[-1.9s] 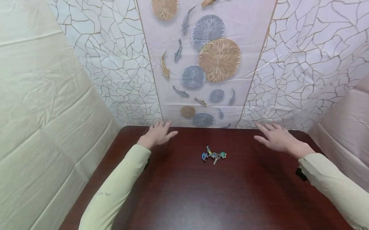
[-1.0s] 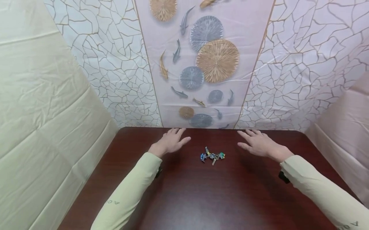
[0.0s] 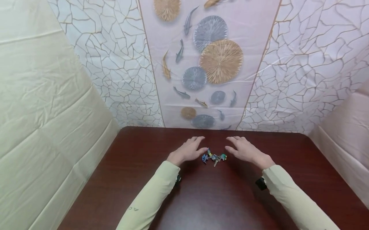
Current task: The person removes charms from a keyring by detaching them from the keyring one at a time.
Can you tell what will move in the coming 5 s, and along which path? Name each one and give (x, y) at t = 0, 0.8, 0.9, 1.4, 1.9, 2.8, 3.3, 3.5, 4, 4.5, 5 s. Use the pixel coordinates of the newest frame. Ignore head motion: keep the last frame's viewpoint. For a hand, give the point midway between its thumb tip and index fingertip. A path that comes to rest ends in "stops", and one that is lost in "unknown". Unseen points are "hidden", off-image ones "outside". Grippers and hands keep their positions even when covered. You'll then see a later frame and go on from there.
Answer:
keyring with colorful charms: (214, 158) (215, 158) (215, 158) (213, 159) (213, 162) (212, 161) (211, 157) (211, 155) (215, 152) (218, 153) (222, 156)
left hand: (209, 142) (215, 155) (215, 156) (212, 156) (211, 159) (214, 155) (213, 150) (214, 148) (217, 145) (220, 147) (221, 153)
right hand: (229, 142) (221, 152) (220, 153) (219, 157) (220, 159) (216, 156) (215, 151) (215, 149) (219, 146) (223, 147) (228, 146)

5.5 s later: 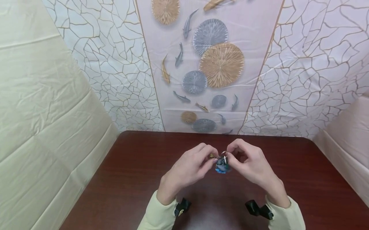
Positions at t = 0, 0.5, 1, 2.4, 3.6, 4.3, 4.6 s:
keyring with colorful charms: (223, 164) (221, 165) (222, 167) (217, 171) (214, 167) stops
right hand: (231, 154) (230, 155) (230, 157) (222, 159) (220, 162) (219, 161) (218, 158)

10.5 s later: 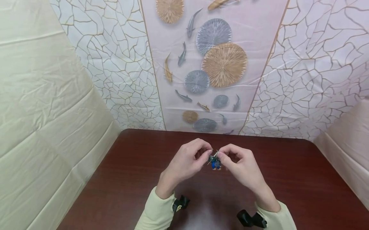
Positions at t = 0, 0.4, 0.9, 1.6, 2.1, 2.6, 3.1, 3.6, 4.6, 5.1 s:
keyring with colorful charms: (216, 161) (217, 159) (220, 155) (222, 153) (225, 157) (227, 164) (226, 167) (224, 167) (221, 165) (220, 165)
small gray and yellow charm: hidden (203, 162) (190, 160) (175, 161) (169, 163) (161, 165) (154, 170) (150, 173) hidden hidden
left hand: (214, 152) (213, 151) (201, 150) (185, 150) (179, 152) (170, 156) (162, 163) (159, 164) (171, 159) (194, 163)
right hand: (221, 154) (222, 152) (227, 147) (228, 146) (232, 148) (233, 155) (233, 159) (231, 158) (228, 156) (227, 156)

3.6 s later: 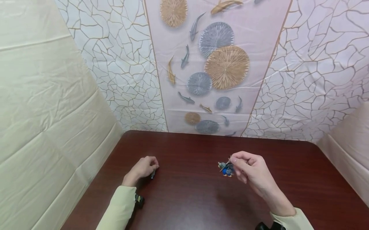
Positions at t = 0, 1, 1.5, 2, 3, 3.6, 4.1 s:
keyring with colorful charms: (227, 167) (224, 165) (223, 166) (220, 166) (218, 163) (218, 164) (220, 166)
left hand: (162, 166) (174, 160) (197, 164) (215, 169) (221, 166) stops
right hand: (234, 159) (231, 157) (230, 156) (228, 157) (225, 158) (228, 158) (228, 158)

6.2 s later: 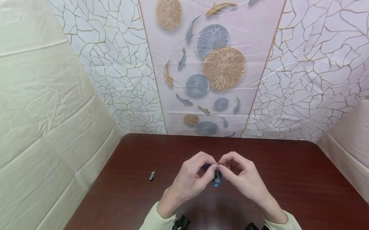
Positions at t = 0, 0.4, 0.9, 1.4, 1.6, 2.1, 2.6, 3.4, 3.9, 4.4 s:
right hand: (222, 165) (223, 166) (226, 167) (225, 169) (224, 170) (224, 167) (227, 168) (223, 171) (223, 173) (221, 173)

